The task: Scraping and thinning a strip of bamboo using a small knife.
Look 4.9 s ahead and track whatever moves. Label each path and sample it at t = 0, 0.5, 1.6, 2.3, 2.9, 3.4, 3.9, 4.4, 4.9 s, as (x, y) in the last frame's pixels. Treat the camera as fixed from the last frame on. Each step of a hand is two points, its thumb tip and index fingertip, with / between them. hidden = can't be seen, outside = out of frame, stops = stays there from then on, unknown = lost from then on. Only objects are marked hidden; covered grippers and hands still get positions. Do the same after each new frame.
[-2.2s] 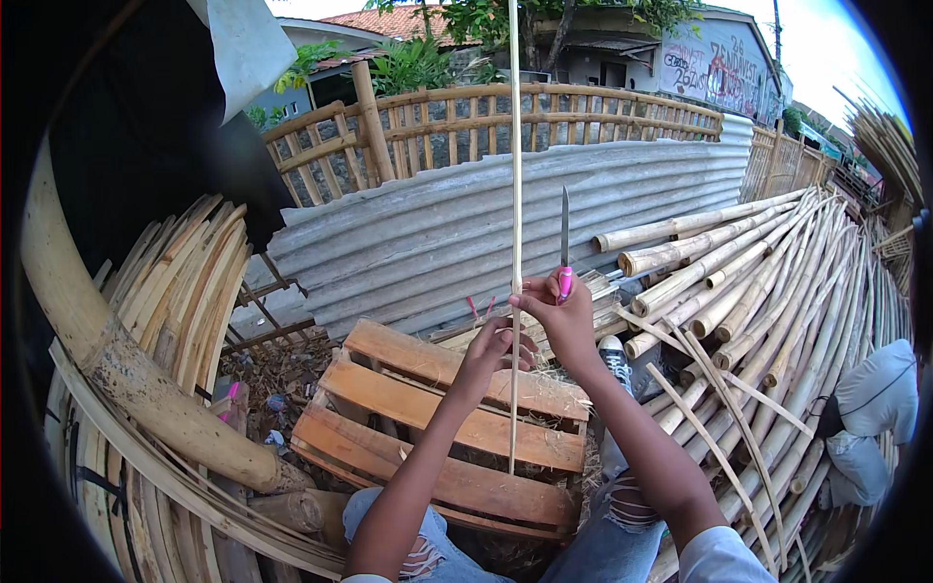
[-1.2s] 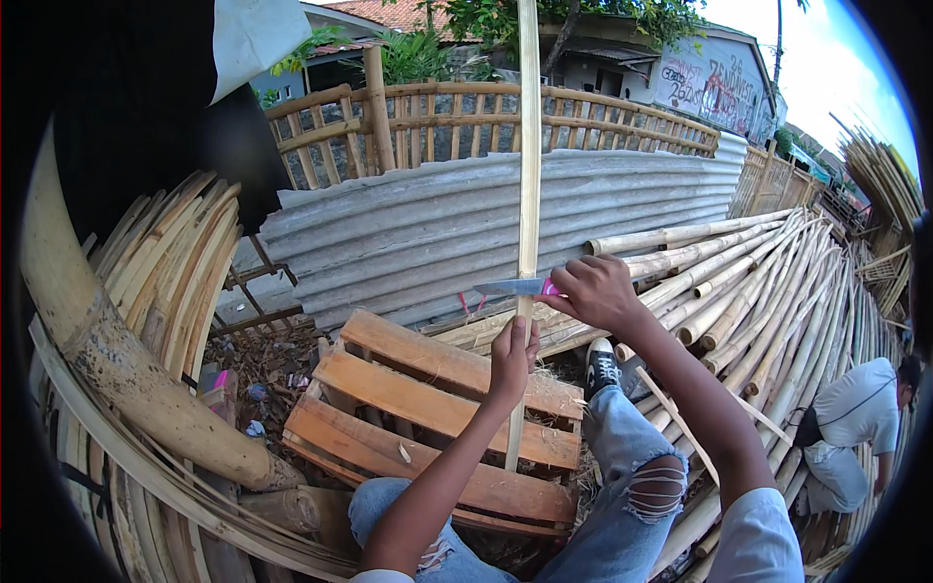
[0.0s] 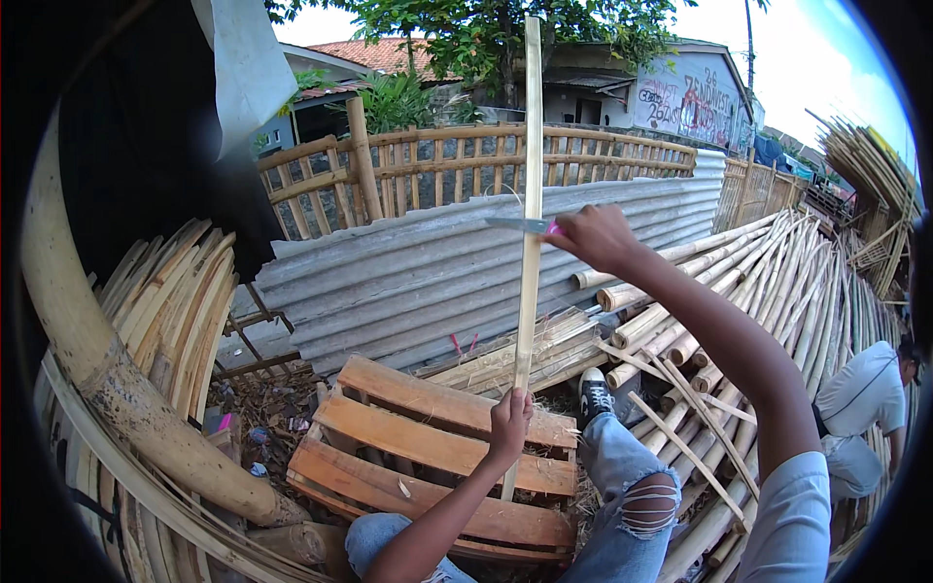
small knife with pink handle: (534, 226) (538, 312) (549, 252) (515, 374) (579, 321) (572, 310) (526, 342) (593, 309) (620, 307)
flat bamboo strip: (531, 262) (543, 262) (526, 270) (526, 278) (529, 263) (546, 305) (552, 332) (507, 316) (549, 328)
left hand: (516, 388)/(529, 406) (519, 404)/(529, 419) (508, 420)/(522, 435) (505, 397)/(517, 413) (515, 302)/(527, 322) (504, 351)/(493, 359) (504, 387)/(494, 396) (467, 371)/(464, 394) (475, 425)/(470, 428)
right hand: (545, 240)/(570, 236) (552, 314)/(578, 296) (566, 262)/(584, 242) (525, 386)/(551, 375) (574, 338)/(587, 353) (554, 338)/(566, 326) (525, 364)/(528, 361) (577, 322)/(575, 314) (589, 321)/(596, 328)

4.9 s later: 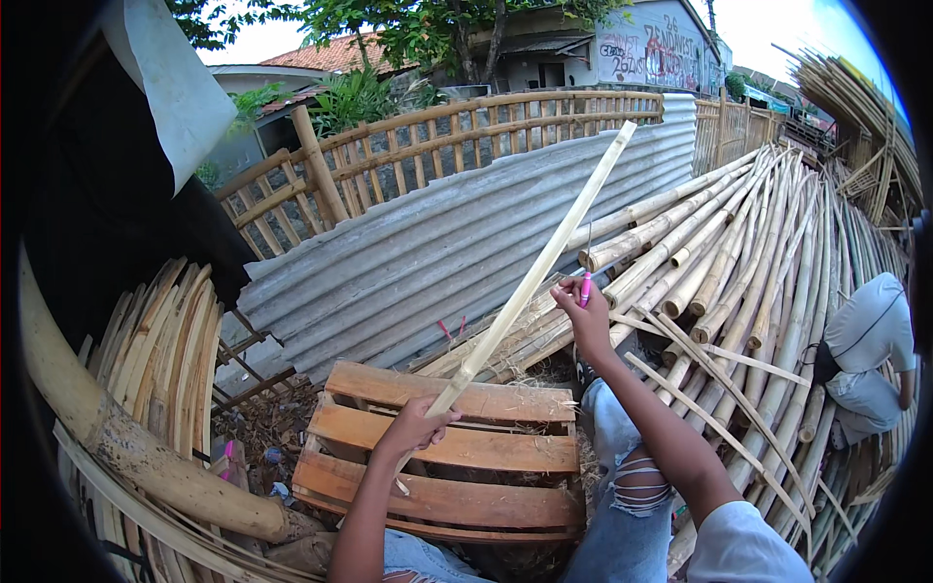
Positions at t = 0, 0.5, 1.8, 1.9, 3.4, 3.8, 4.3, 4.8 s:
small knife with pink handle: (588, 270) (526, 356) (615, 228) (619, 234) (516, 258) (521, 261) (522, 263) (513, 270)
flat bamboo strip: (518, 303) (519, 370) (564, 291) (567, 293) (388, 186) (400, 214) (392, 247) (384, 270)
left hand: (457, 415)/(454, 418) (433, 436)/(445, 424) (493, 452)/(474, 399) (485, 464)/(469, 407) (328, 24)/(314, 32) outside outside (370, 86)/(357, 60)
right hand: (556, 290)/(566, 295) (558, 367)/(558, 348) (574, 222)/(577, 232) (580, 225)/(579, 234) (494, 290)/(512, 310) (501, 285)/(511, 309) (508, 283)/(513, 305) (502, 289)/(513, 316)

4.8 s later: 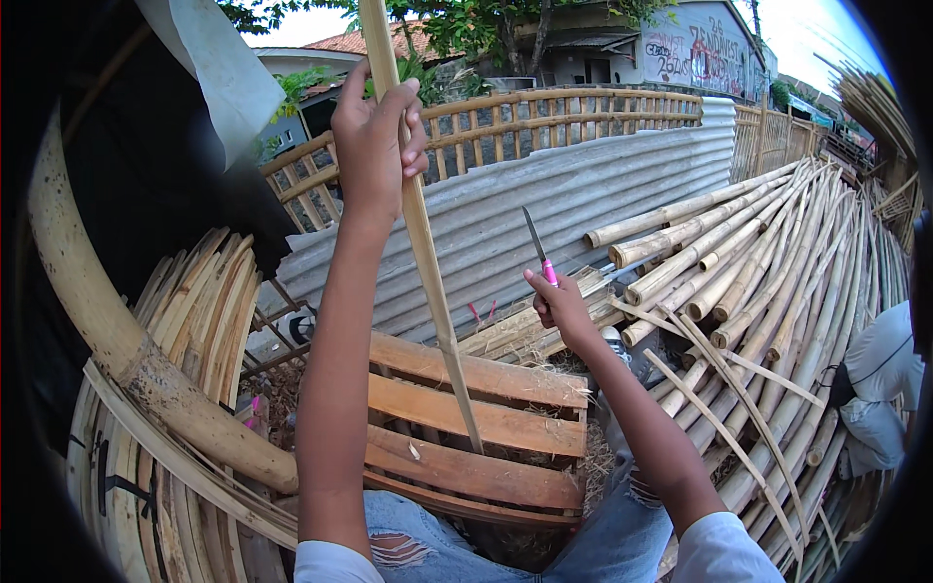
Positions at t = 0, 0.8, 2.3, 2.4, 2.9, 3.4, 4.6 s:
small knife with pink handle: (542, 255) (529, 239) (463, 325) (462, 249) (465, 266) (488, 308) (478, 246)
flat bamboo strip: (421, 240) (453, 279) (452, 281) (450, 282) (465, 293) (477, 294) (483, 297)
left hand: (415, 85)/(404, 61) (485, 352)/(485, 336) (474, 339)/(473, 349) (475, 338)/(470, 351) (486, 347)/(483, 358) (493, 352)/(491, 360) (504, 354)/(494, 364)
right hand: (531, 272)/(540, 298) (521, 271)/(540, 278) (489, 302)/(502, 296) (490, 257)/(504, 253) (493, 258)/(508, 258) (515, 288)/(526, 284) (505, 247)/(520, 249)

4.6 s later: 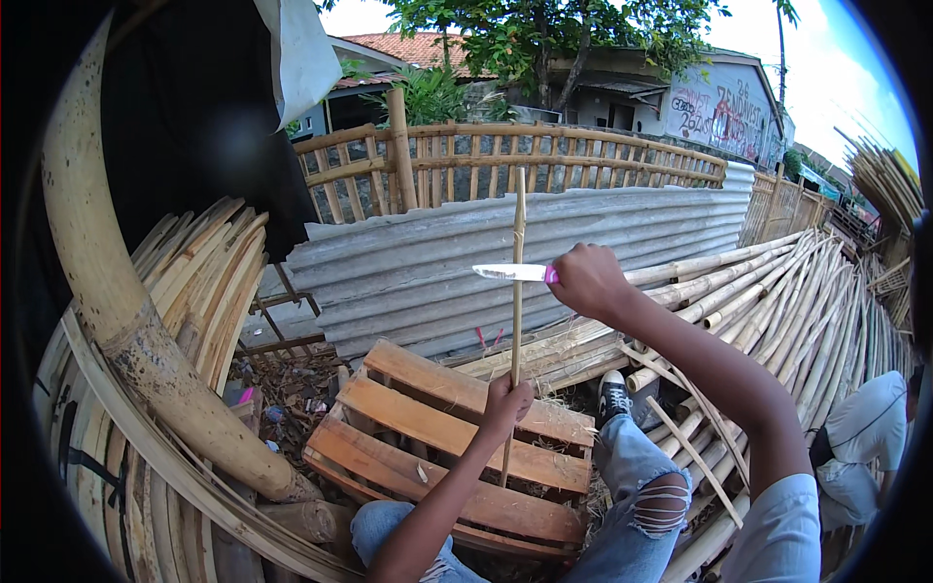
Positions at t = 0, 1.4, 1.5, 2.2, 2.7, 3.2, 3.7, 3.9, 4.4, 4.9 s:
small knife with pink handle: (528, 273) (513, 313) (522, 270) (553, 228) (518, 289) (504, 292) (580, 197) (581, 285) (573, 327) (536, 278)
left hand: (530, 384)/(518, 393) (519, 380)/(514, 388) (519, 381)/(514, 389) (531, 384)/(523, 393) (525, 376)/(519, 383) (518, 379)/(510, 387) (527, 380)/(519, 390) (518, 364)/(511, 357) (495, 294)/(512, 304) (504, 293)/(517, 321)
right hand: (556, 278)/(569, 282) (553, 299)/(566, 299) (562, 260)/(576, 264) (566, 252)/(581, 258) (549, 285)/(560, 286) (539, 293)/(551, 293) (578, 212)/(597, 237) (567, 299)/(574, 328) (561, 339)/(571, 362) (552, 289)/(567, 296)

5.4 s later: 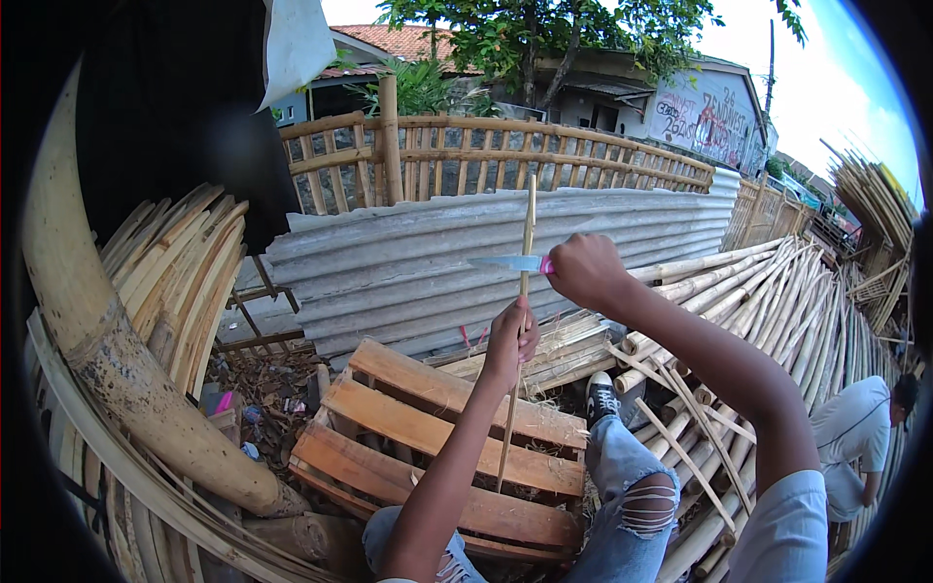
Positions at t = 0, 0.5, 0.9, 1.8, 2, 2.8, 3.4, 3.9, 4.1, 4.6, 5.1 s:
small knife with pink handle: (525, 264) (570, 184) (580, 242) (535, 249) (547, 225) (578, 366) (540, 379) (522, 398) (525, 386) (533, 393) (529, 399)
flat bamboo strip: (520, 332) (534, 332) (516, 333) (520, 331) (520, 330) (489, 327) stops
left hand: (519, 295)/(528, 327) (532, 301)/(537, 330) (516, 302)/(523, 331) (525, 302)/(530, 330) (523, 301)/(526, 330) (481, 302)/(492, 330) (482, 292)/(496, 327) (479, 296)/(494, 332) (476, 289)/(490, 325) (483, 295)/(496, 331) unknown
right hand: (558, 270)/(571, 272) (583, 215)/(594, 224) (586, 263)/(596, 275) (560, 270)/(575, 276) (569, 238)/(584, 248) (579, 365)/(588, 369) (549, 387)/(562, 390) (535, 403)/(548, 403) (536, 394)/(547, 394) (541, 406)/(548, 397) (540, 414)/(541, 403)

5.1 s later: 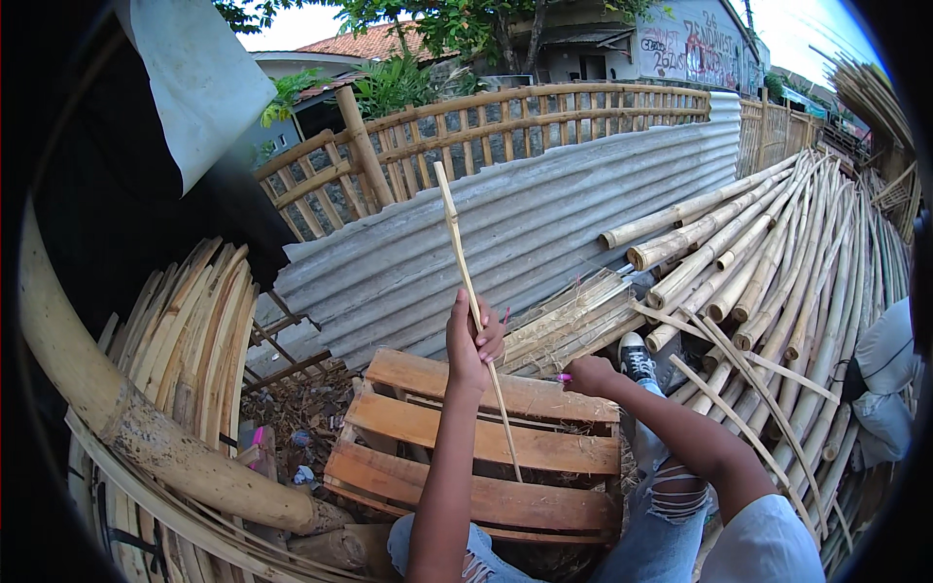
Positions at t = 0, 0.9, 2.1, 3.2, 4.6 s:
small knife with pink handle: (553, 377) (565, 355) (495, 258) (470, 142) (483, 292)
right hand: (566, 392)/(566, 380) (580, 362)/(576, 345) (519, 233)/(537, 233) (505, 152)/(517, 157) (503, 297)/(534, 271)

